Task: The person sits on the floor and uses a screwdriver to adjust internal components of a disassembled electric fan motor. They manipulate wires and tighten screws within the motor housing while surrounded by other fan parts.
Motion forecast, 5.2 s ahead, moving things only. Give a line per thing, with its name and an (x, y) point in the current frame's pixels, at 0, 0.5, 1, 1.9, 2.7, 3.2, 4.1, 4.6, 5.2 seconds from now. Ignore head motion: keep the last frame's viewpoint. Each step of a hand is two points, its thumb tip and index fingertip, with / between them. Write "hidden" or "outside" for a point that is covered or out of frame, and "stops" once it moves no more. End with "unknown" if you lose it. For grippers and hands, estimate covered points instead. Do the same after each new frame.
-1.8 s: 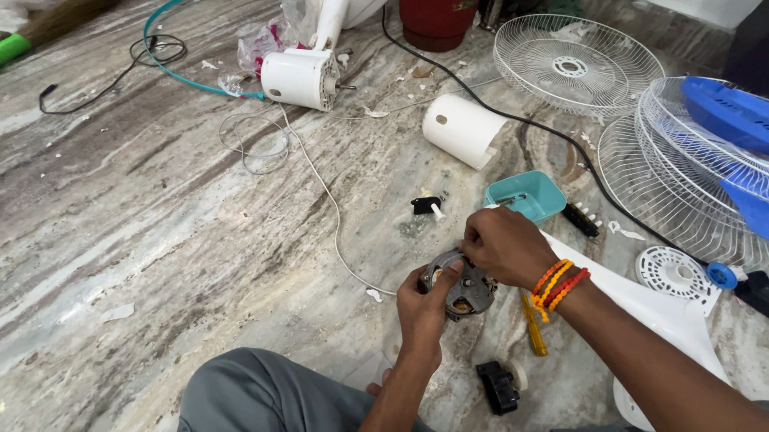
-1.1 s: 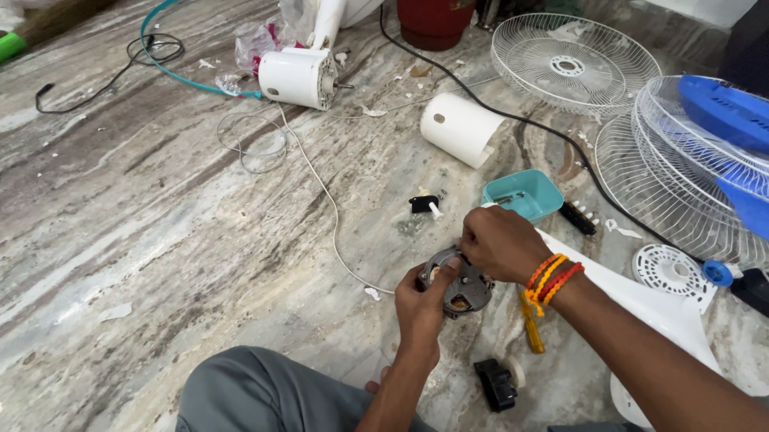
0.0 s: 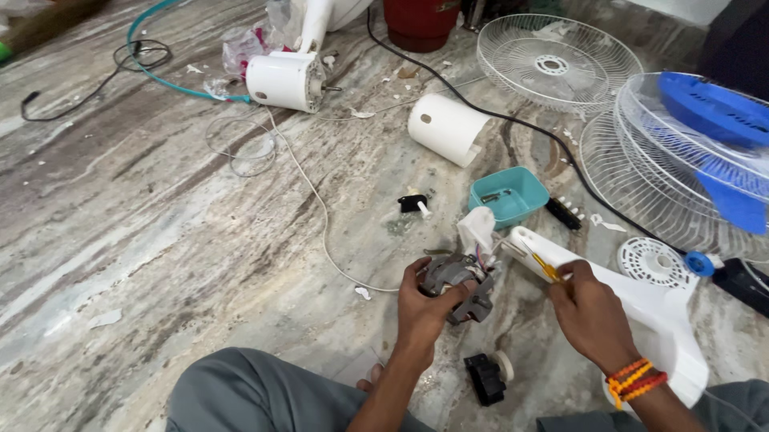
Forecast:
yellow screwdriver: (543, 266) (513, 290) (513, 289) (509, 288) (509, 288) (495, 286) (506, 295) (495, 288) (498, 289)
left hand: (469, 286)/(436, 261) (476, 296)/(435, 267) stops
right hand: (554, 285)/(563, 273) (512, 303)/(511, 290) (513, 299)/(512, 290) (512, 299)/(511, 284) (510, 298)/(512, 285) (499, 292)/(519, 298) (495, 291)/(515, 303) (498, 291)/(515, 301) (503, 304)/(517, 303)

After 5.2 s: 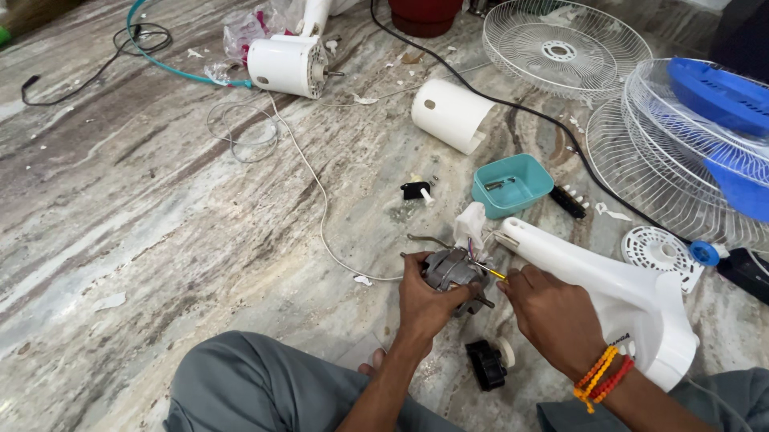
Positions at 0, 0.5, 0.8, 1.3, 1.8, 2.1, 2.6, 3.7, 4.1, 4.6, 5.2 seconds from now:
grey metal fan motor: (454, 277) (456, 277) (457, 278) (455, 278) (455, 278) (452, 277) (452, 278) (452, 277) (438, 266) (431, 259) (421, 267)
yellow screwdriver: (496, 275) (495, 276) (494, 273) (494, 274) (492, 277) (498, 276) (490, 271) (497, 270) (516, 272) (492, 280) (501, 289)
left hand: (477, 285)/(437, 257) (478, 289)/(437, 257) (478, 288)/(435, 258) (477, 292)/(437, 258) (477, 292)/(436, 260) (476, 287)/(432, 258) (474, 287)/(432, 258) (471, 283)/(436, 256) (426, 249)/(420, 241) (414, 235)/(416, 235) (401, 240)/(405, 247)
right hand: (502, 291)/(516, 290) (503, 278)/(502, 300) (501, 287)/(512, 291) (500, 277)/(505, 286) (502, 279)/(498, 298) (503, 291)/(509, 282) (498, 288)/(508, 287) (500, 279)/(503, 275) (525, 293)/(523, 280) (498, 293)/(504, 293) (496, 187)/(482, 179)

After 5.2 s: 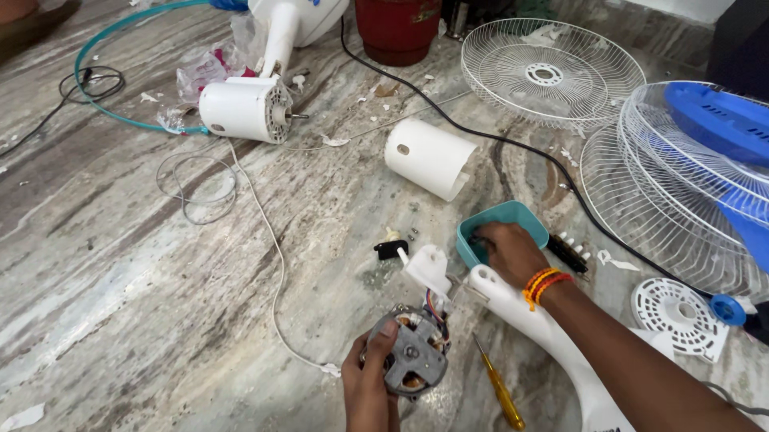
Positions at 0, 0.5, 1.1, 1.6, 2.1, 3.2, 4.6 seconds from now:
grey metal fan motor: (410, 352) (411, 344) (410, 337) (417, 322) (418, 324) (414, 321) (421, 335)
small metal screw: hidden hidden hidden (455, 256) hidden hidden (440, 293)
left hand: (384, 325)/(392, 323) (386, 318)/(393, 320) (385, 311)/(391, 318) (393, 300)/(401, 302) (402, 297)/(407, 305) (410, 290)/(403, 312) (401, 308)/(395, 318)
right hand: (492, 244)/(476, 234) (496, 240)/(488, 240) (497, 255)/(494, 253) (468, 241)/(465, 230) (429, 293)/(426, 283) (435, 306)/(430, 285) (452, 292)/(447, 284)

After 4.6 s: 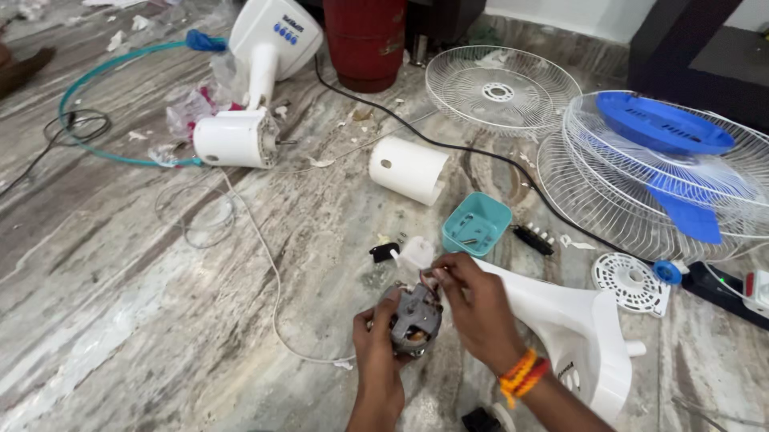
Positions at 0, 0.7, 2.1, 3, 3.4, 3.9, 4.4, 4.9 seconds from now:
yellow screwdriver: (491, 356) (491, 356) (491, 356) (491, 356) (491, 356) (491, 356) (491, 356) (490, 330)
small metal screw: (427, 275) (439, 303) (428, 303) (434, 308) (438, 308) (434, 307) hidden hidden
right hand: (437, 272)/(431, 266) (449, 306)/(451, 294) (440, 308)/(436, 306) (437, 298)/(441, 307) (439, 298)/(439, 307) (447, 311)/(439, 300) (456, 299)/(451, 303) (495, 350)/(505, 345)

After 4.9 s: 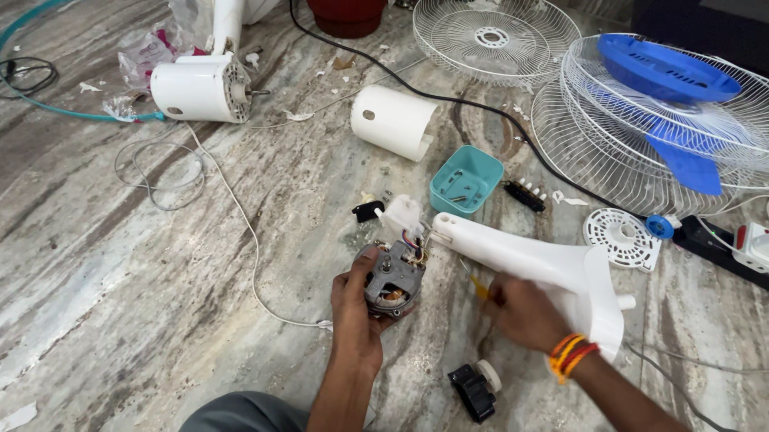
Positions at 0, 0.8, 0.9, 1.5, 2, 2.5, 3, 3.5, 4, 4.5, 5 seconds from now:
yellow screwdriver: (479, 287) (466, 229) (462, 229) (455, 232) (450, 229) (442, 228) (441, 231) (437, 226) (434, 229) (431, 224) (426, 225)
left hand: (368, 253)/(369, 269) (368, 250)/(370, 266) (368, 251)/(372, 267) (370, 251)/(372, 267) (371, 252)/(372, 268) (371, 252)/(372, 268) (371, 251)/(372, 267) (371, 252)/(372, 267) (363, 251)/(377, 259) (363, 249)/(387, 255) (362, 249)/(387, 255)
right hand: (484, 306)/(494, 302) (463, 232)/(461, 225) (457, 234)/(457, 228) (447, 238)/(456, 234) (439, 232)/(464, 189) (445, 228)/(447, 186) (448, 229)/(446, 193) (427, 241)/(439, 203) (431, 233)/(440, 198) (434, 227)/(434, 181) (433, 230)/(420, 188)

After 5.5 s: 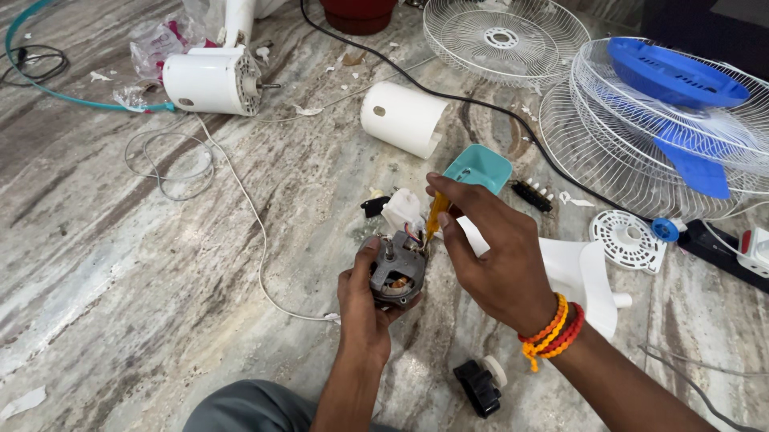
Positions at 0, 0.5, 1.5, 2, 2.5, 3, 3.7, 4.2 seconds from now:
right hand: (445, 220)/(432, 175) (432, 212)/(433, 190) (442, 208)/(438, 189) (430, 219)/(432, 196) (433, 206)/(432, 189) (426, 217)/(429, 193) (426, 214)/(426, 193) (435, 213)/(427, 193)

